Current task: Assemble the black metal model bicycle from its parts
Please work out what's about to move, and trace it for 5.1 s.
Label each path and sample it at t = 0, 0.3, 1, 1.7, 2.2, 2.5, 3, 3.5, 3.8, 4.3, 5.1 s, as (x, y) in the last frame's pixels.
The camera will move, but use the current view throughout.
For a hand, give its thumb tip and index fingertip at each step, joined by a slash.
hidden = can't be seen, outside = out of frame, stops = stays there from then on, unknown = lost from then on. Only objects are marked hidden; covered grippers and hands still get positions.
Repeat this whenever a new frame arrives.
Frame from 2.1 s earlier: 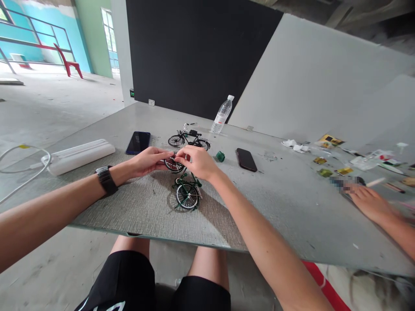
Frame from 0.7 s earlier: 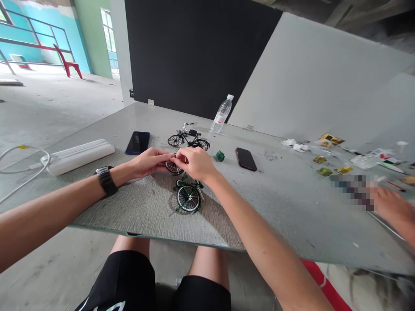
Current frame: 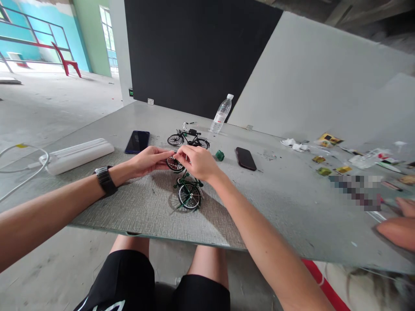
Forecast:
left hand: (175, 153)/(179, 158) (176, 153)/(179, 159) (176, 153)/(180, 158) (173, 148)/(179, 155) (177, 171)/(183, 159) (177, 170)/(183, 157) (177, 170)/(182, 159) (176, 171)/(183, 157) (177, 171)/(183, 158) (177, 159)/(182, 157) (174, 153)/(176, 150)
right hand: (176, 157)/(179, 160) (176, 158)/(179, 160) (180, 157)/(181, 159) (182, 160)/(178, 164) (182, 161)/(176, 164) (184, 160)/(175, 161) (185, 160)/(176, 162) (184, 161)/(175, 162) (185, 161)/(175, 163) (185, 158)/(176, 158) (181, 157)/(178, 156)

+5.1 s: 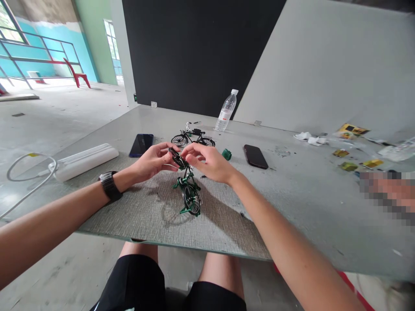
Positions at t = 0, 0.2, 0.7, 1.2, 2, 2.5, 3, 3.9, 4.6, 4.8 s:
green model bicycle: (187, 181) (180, 182) (175, 178) (188, 172) (183, 174) (183, 179) stops
left hand: (177, 155)/(179, 151) (176, 151)/(174, 153) (180, 154)/(174, 141) (181, 158)/(181, 154) (180, 156)/(179, 157) (181, 166)/(180, 164) (181, 168)/(180, 167) stops
right hand: (183, 158)/(181, 157) (174, 172)/(177, 157) (173, 165)/(177, 152) (182, 153)/(186, 148) (184, 157)/(186, 158) (184, 160)/(188, 164) (184, 163)/(189, 166) (182, 165)/(187, 168) stops

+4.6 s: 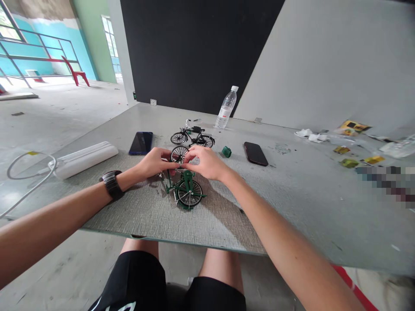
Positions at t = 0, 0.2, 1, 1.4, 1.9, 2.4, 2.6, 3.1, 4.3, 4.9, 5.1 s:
green model bicycle: (183, 179) (183, 178) (183, 173) (186, 170) (185, 167) (177, 154) (175, 150) (183, 146) (190, 155) (187, 152) (187, 150)
left hand: (182, 165)/(180, 165) (181, 165)/(180, 165) (181, 160)/(180, 159) (178, 147)/(180, 157) (177, 147)/(174, 156) (168, 135)/(167, 144) (162, 132)/(164, 140) (161, 133)/(162, 142) (181, 157)/(178, 154) (178, 155)/(173, 156) (178, 154)/(173, 156)
right hand: (183, 164)/(185, 166) (182, 163)/(185, 165) (183, 158)/(189, 147) (184, 158)/(189, 146) (189, 148)/(189, 147) (171, 175)/(178, 151) (170, 175)/(174, 145) (192, 160)/(182, 140) (191, 157)/(189, 154) (186, 158)/(191, 143) (185, 156)/(193, 136)

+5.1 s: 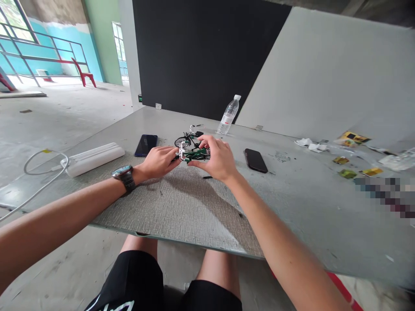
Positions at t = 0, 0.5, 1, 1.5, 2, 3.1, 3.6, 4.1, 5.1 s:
green model bicycle: (191, 155) (191, 152) (188, 161) (179, 159) (172, 151) (174, 152) (177, 155) stops
left hand: (182, 158)/(177, 160) (181, 155)/(178, 158) (184, 156)/(177, 162) (175, 155)/(171, 157) (169, 147)/(165, 150) (170, 148)/(165, 152) (174, 151)/(166, 156) unknown
right hand: (189, 160)/(197, 141) (194, 153)/(194, 143) (224, 139)/(217, 142) (225, 156)/(226, 152) (201, 167)/(199, 163) (210, 166)/(210, 166) (213, 163)/(214, 165) (214, 166)/(208, 169) (214, 166)/(212, 168)

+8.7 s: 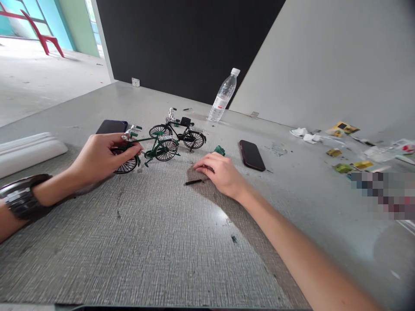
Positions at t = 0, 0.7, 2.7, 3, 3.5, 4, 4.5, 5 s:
right hand: (198, 167)/(193, 171) (201, 165)/(193, 166) (206, 167)/(198, 168) (207, 169)/(196, 168) (203, 168)/(197, 170) (204, 163)/(198, 164) (192, 161)/(189, 162) (202, 162)/(199, 166)

